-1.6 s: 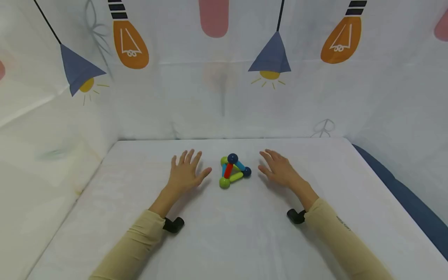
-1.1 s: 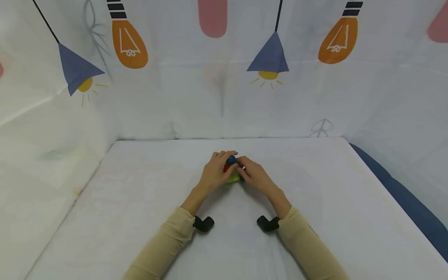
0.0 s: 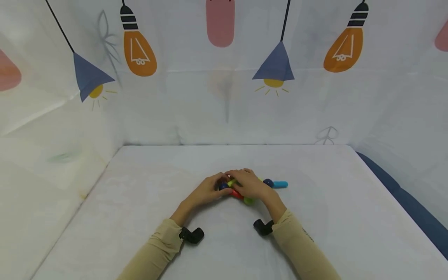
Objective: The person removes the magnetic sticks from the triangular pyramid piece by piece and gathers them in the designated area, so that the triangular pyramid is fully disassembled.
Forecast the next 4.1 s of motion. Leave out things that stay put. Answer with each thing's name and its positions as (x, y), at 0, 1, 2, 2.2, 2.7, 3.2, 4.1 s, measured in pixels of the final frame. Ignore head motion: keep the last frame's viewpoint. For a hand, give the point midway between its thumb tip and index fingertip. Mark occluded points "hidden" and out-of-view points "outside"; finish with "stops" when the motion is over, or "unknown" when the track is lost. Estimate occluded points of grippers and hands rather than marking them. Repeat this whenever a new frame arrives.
navy magnetic ball: (223, 187) (216, 164) (218, 158) stops
green magnetic ball: hidden (250, 172) (250, 172) (250, 172) (250, 172) (248, 174) (245, 181)
red magnetic stick: (237, 194) (234, 193) (235, 192) (234, 192) (205, 176) (197, 173) (197, 172)
lime green magnetic stick: (232, 183) (239, 176) (239, 176) (239, 176) (239, 176) (237, 179) (235, 185)
light blue magnetic stick: hidden hidden hidden hidden hidden (247, 180) (246, 192)
light blue magnetic stick: (280, 184) (280, 184) (280, 184) (280, 184) (280, 184) (283, 187) (288, 193)
lime green magnetic stick: hidden hidden (253, 191) (253, 192) (255, 192) (256, 193) (256, 200)
left hand: (231, 188) (222, 166) (239, 197) (237, 196) (208, 179) (199, 175) (238, 187)
right hand: (229, 182) (235, 198) (242, 197) (242, 197) (244, 199) (244, 199) (246, 181)

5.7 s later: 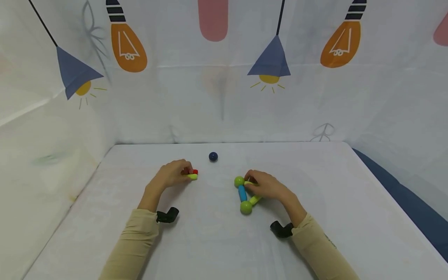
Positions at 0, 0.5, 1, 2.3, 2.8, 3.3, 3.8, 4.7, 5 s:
green magnetic ball: (239, 182) (231, 187) (227, 190) (206, 161) (200, 154) (201, 157) stops
green magnetic ball: (246, 208) (245, 212) (250, 210) (248, 199) (243, 199) (239, 198) stops
light blue magnetic stick: (242, 194) (237, 199) (238, 200) (235, 198) (233, 193) (228, 191) (225, 190) (198, 180) (195, 180)
lime green magnetic stick: (254, 201) (251, 203) (256, 201) hidden hidden (248, 195) (246, 195) (246, 193) (249, 192)
left hand: (190, 179) (232, 186) (230, 195) (208, 162) (200, 155) (203, 155) (233, 194) (202, 184) (197, 184)
right hand: (246, 185) (238, 190) (246, 188) (236, 204) (237, 201) (236, 201) (236, 200) (238, 198) (244, 196)

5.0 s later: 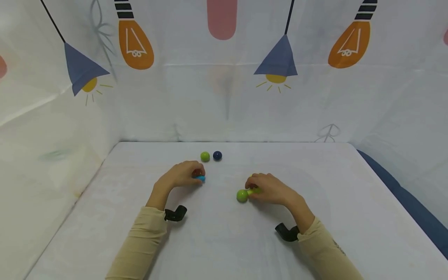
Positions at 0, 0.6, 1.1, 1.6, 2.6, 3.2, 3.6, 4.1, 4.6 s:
navy magnetic ball: hidden hidden hidden hidden hidden hidden hidden (243, 185) (234, 188)
green magnetic ball: (242, 196) (239, 195) (237, 194) (235, 193) (230, 156) (227, 158) stops
light blue magnetic stick: hidden hidden hidden hidden hidden hidden hidden (254, 179) (227, 182)
lime green magnetic stick: (253, 191) (250, 192) (248, 192) (246, 193) (241, 197) (241, 200) (243, 202) (247, 200) (248, 196)
left hand: (202, 182) (200, 182) (235, 190) (237, 196) (231, 158) (243, 170) (243, 193) (231, 194) (223, 196)
right hand: (249, 196) (246, 196) (244, 196) (243, 196) (238, 203) (236, 207) (232, 212) (236, 209) (242, 198)

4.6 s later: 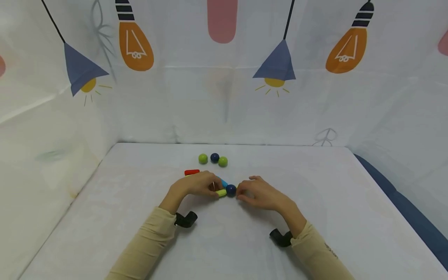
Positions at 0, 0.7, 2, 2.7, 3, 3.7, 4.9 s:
navy magnetic ball: (231, 190) (238, 193) (240, 194) stops
light blue magnetic stick: (224, 184) (232, 186) (230, 188) (229, 190) (228, 193) (211, 187) (196, 191)
lime green magnetic stick: (221, 193) (228, 195) (196, 186) stops
left hand: (220, 198) (227, 199) (192, 187) (231, 195) (232, 197) (212, 191) (192, 194)

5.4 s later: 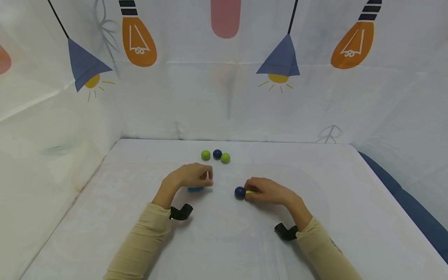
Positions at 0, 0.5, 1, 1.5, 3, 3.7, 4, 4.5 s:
navy magnetic ball: (240, 193) (236, 190) (235, 191) (217, 164) (194, 155) stops
lime green magnetic stick: (251, 192) (246, 195) (248, 198) (248, 199) (250, 208) (239, 193) (239, 178) (237, 179)
left hand: (211, 185) (242, 196) (239, 194) (221, 167) (194, 155) (208, 149) (234, 168) (237, 183)
right hand: (246, 197) (242, 200) (245, 204) (246, 205) (243, 206) (242, 192) (244, 181) (241, 183)

